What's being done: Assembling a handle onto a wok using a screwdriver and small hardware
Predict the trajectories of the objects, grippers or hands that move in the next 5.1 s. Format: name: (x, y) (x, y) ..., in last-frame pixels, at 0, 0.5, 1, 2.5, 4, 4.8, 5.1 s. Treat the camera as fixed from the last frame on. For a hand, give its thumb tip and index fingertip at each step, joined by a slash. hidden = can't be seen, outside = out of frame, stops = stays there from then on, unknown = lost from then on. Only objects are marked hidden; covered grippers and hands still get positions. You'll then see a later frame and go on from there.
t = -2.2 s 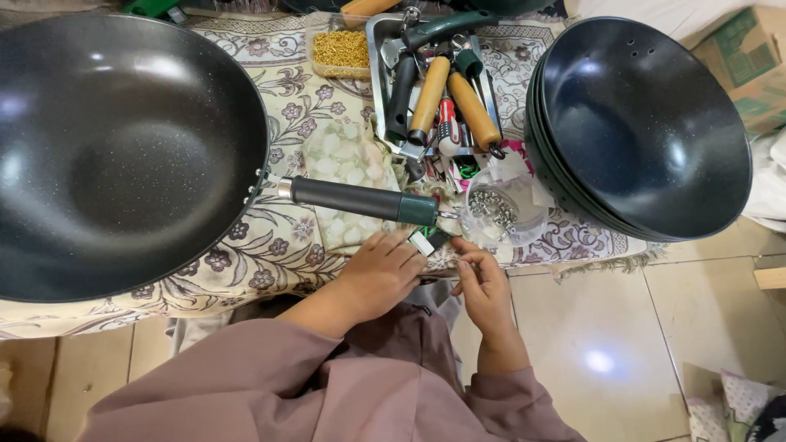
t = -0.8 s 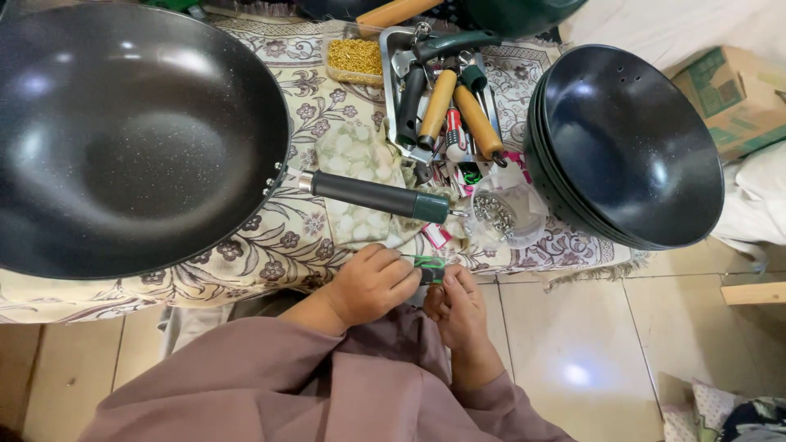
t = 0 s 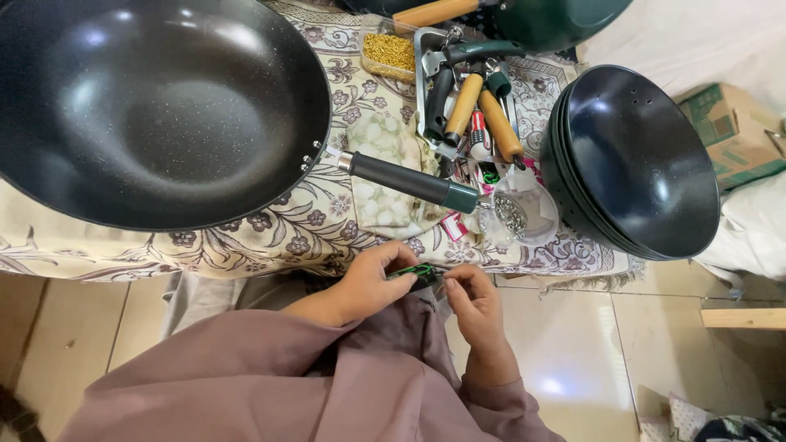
right hand: (450, 278)/(447, 274) (458, 273)/(460, 271) (445, 269)/(447, 268) (434, 270)/(435, 266) stops

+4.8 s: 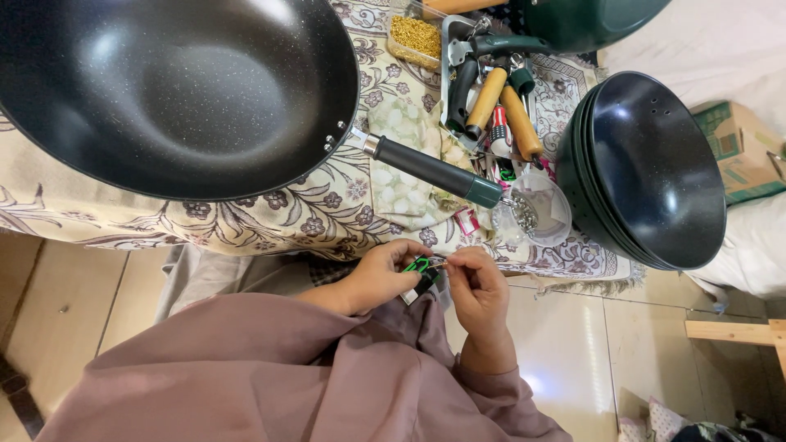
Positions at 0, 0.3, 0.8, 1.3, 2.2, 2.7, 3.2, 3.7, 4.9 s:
green and black product tag with white label: (420, 279) (420, 279) (419, 278) (418, 279) (419, 279) (417, 278) (419, 290) (436, 283) (480, 238)
left hand: (419, 275)/(430, 252) (419, 275)/(429, 252) (416, 275)/(427, 253) (417, 275)/(430, 254) (416, 275)/(429, 252) (420, 275)/(430, 250) (429, 281)/(438, 269) (435, 275)/(444, 268) (504, 214)/(508, 204)
right hand: (449, 264)/(450, 260) (446, 264)/(446, 261) (450, 264)/(452, 260) (450, 264)/(452, 261) (446, 267)/(446, 263) (435, 263)/(436, 258) (439, 276)/(443, 269) (453, 282)/(453, 269) (495, 233)/(493, 232)

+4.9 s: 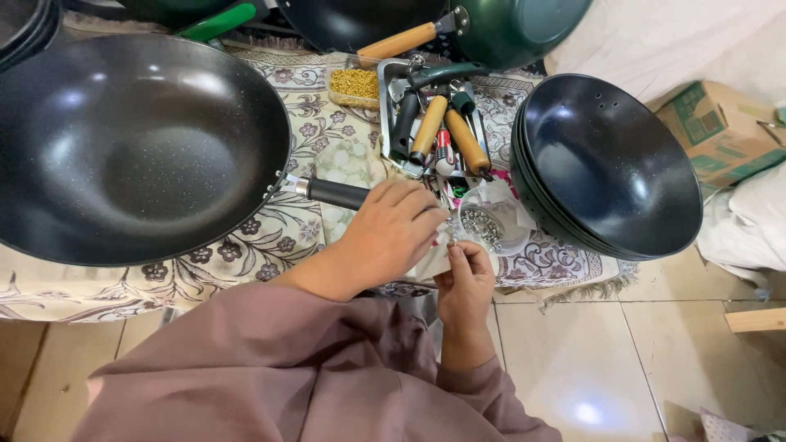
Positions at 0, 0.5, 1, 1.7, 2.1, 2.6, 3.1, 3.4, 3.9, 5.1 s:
green and black product tag with white label: (434, 255) (426, 252) (434, 244) (413, 235) (432, 247) (439, 248) hidden hidden hidden hidden
left hand: (441, 228)/(440, 218) (437, 230)/(442, 218) (440, 222)/(445, 219) (440, 215)/(442, 218) (440, 219)/(434, 217) (440, 226)/(437, 222) (434, 244)/(427, 240) (429, 244)/(426, 240) (424, 251)/(426, 251) (437, 253)/(436, 250)
right hand: (455, 249)/(454, 248) (445, 230)/(440, 232) (447, 229)/(442, 237) (445, 242)/(445, 233) (435, 259)/(446, 234) (445, 268)/(446, 257) (436, 259)/(443, 250) (431, 249)/(438, 242) (436, 247)/(439, 247) (447, 255)/(448, 246)

